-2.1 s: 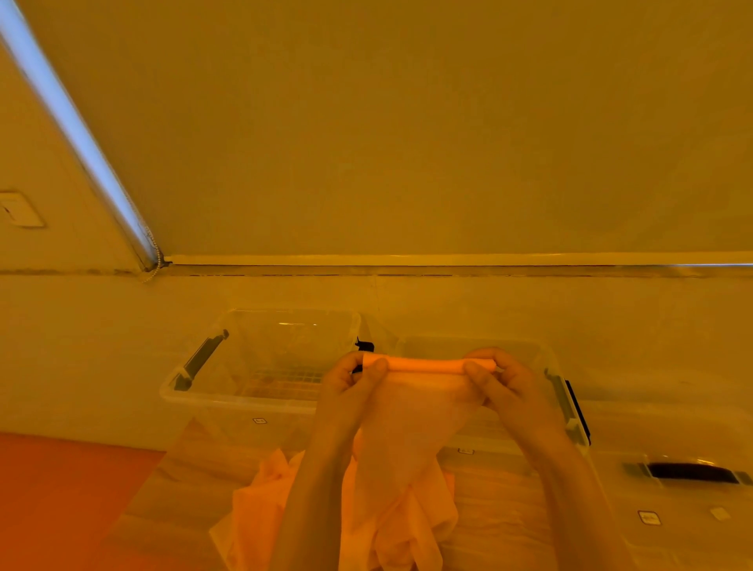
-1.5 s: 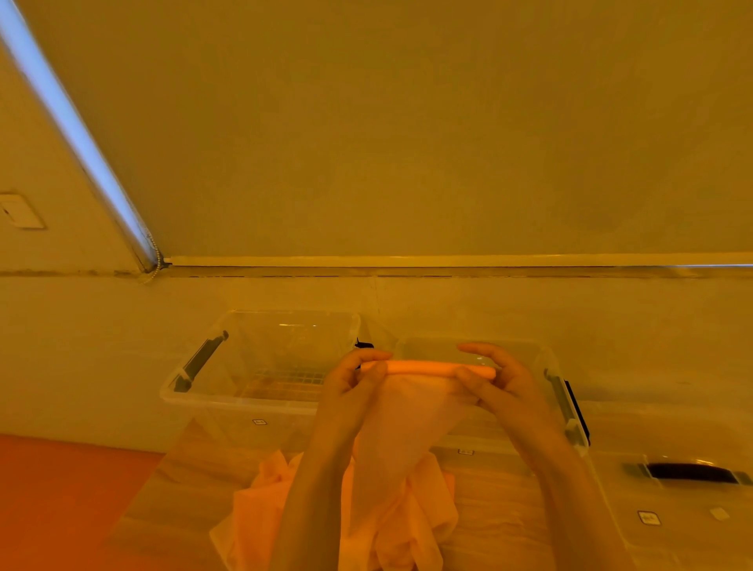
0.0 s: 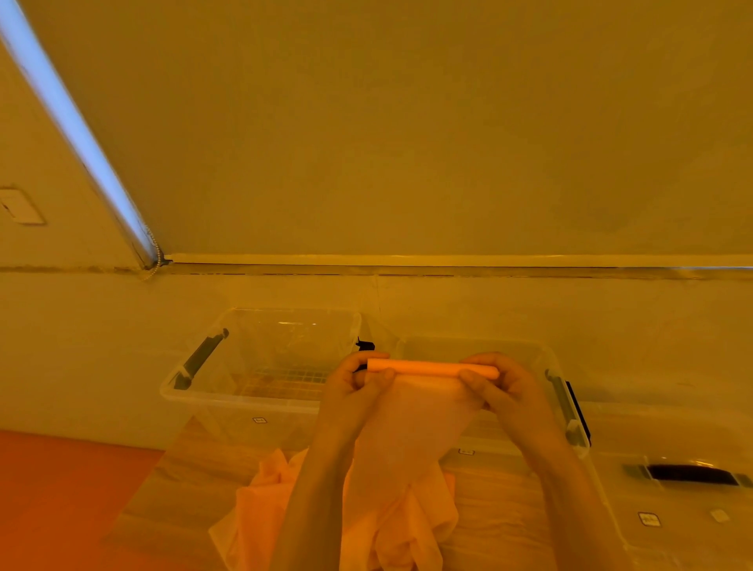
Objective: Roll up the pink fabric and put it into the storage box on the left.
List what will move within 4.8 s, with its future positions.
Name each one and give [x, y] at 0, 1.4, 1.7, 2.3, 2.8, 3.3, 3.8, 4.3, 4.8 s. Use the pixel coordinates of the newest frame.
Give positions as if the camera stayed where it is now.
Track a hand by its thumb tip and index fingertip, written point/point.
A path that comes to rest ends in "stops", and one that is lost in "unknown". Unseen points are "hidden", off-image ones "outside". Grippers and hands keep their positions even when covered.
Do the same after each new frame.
pink fabric strip: [420, 409] [417, 415] [411, 416] [410, 420] [407, 413] [405, 411] [414, 412] [424, 410] [420, 415]
left hand: [390, 366]/[387, 354] [389, 372]/[389, 362] [381, 368]/[383, 360] [379, 375]/[378, 366] [384, 370]/[381, 355] [374, 365]/[377, 357] [381, 368]/[381, 359] [382, 365]/[383, 353] [380, 362]/[382, 358]
right hand: [462, 371]/[460, 363] [461, 378]/[458, 362] [457, 384]/[451, 360] [451, 381]/[448, 373] [446, 371]/[441, 359] [445, 376]/[444, 350] [457, 372]/[449, 363] [471, 370]/[460, 356] [466, 367]/[454, 367]

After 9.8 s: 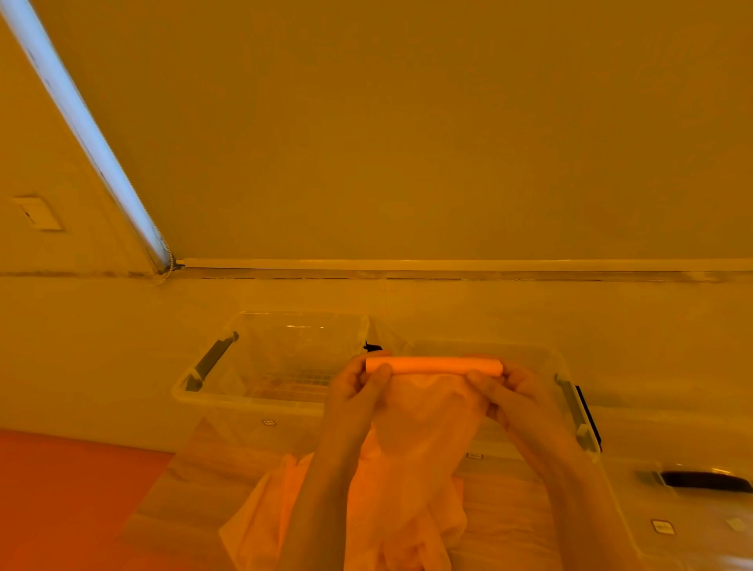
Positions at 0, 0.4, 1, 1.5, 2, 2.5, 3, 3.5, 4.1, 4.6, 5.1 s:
pink fabric strip: [427, 409] [433, 414] [430, 409] [439, 413] [457, 359] [453, 397] [443, 398] [446, 404] [441, 410] stops
left hand: [387, 361]/[394, 350] [389, 354]/[397, 360] [392, 362]/[395, 352] [390, 356]/[399, 353] [407, 288]/[414, 284] [397, 350]/[404, 343] [397, 351]/[404, 350] [394, 351]/[405, 360] [389, 362]/[405, 359] [395, 360]/[405, 356] [398, 363]/[403, 350]
right hand: [471, 376]/[461, 356] [471, 366]/[464, 367] [471, 375]/[460, 361] [468, 365]/[460, 368] [500, 297]/[500, 286] [490, 341]/[479, 341] [485, 355]/[470, 342] [479, 358]/[471, 359] [485, 357]/[468, 360] [482, 371]/[466, 363] [476, 372]/[468, 359]

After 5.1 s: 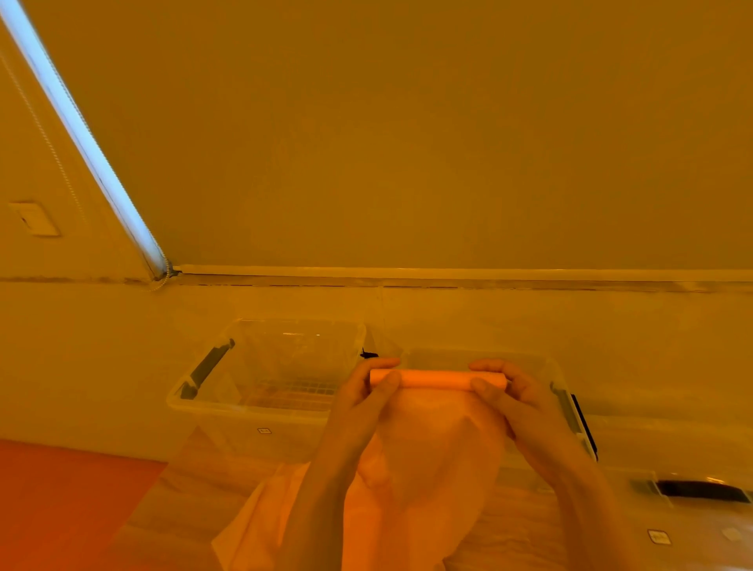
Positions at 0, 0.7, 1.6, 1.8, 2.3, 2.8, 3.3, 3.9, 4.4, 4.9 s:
left hand: [396, 371]/[401, 358] [399, 363]/[397, 352] [399, 377]/[402, 359] [397, 372]/[400, 358] [404, 370]/[395, 335] [398, 372]/[409, 359] [400, 370]/[409, 361] [401, 370]/[410, 367] [395, 363]/[402, 359] [399, 369]/[401, 355]
right hand: [474, 380]/[466, 367] [476, 380]/[466, 364] [488, 375]/[471, 362] [482, 382]/[467, 367] [480, 373]/[473, 357] [486, 369]/[473, 365] [484, 375]/[476, 363] [486, 374]/[475, 362] [488, 362]/[473, 367] [486, 375]/[473, 359]

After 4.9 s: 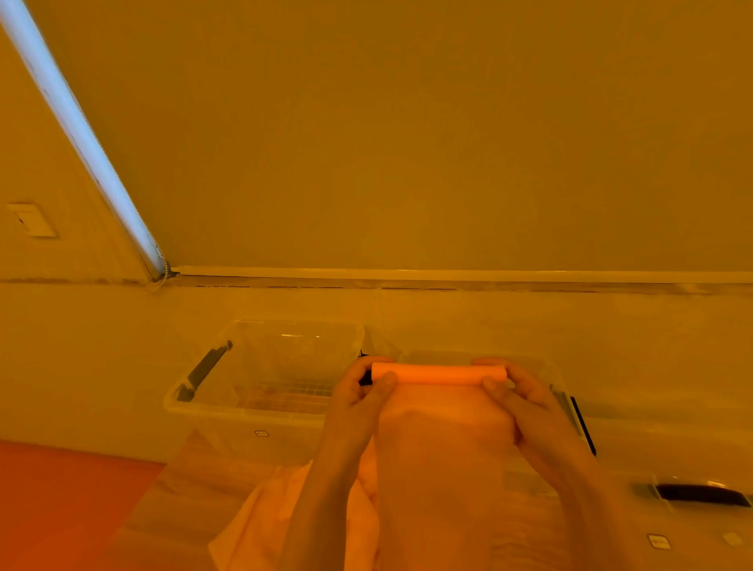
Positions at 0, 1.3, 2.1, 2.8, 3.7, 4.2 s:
left hand: [395, 373]/[397, 359] [387, 376]/[395, 355] [394, 373]/[396, 357] [391, 369]/[398, 359] [391, 370]/[403, 377] [400, 378]/[401, 361]
right hand: [483, 379]/[470, 363] [475, 380]/[468, 364] [477, 381]/[470, 361] [477, 374]/[475, 358] [475, 379]/[469, 370] [481, 372]/[473, 381]

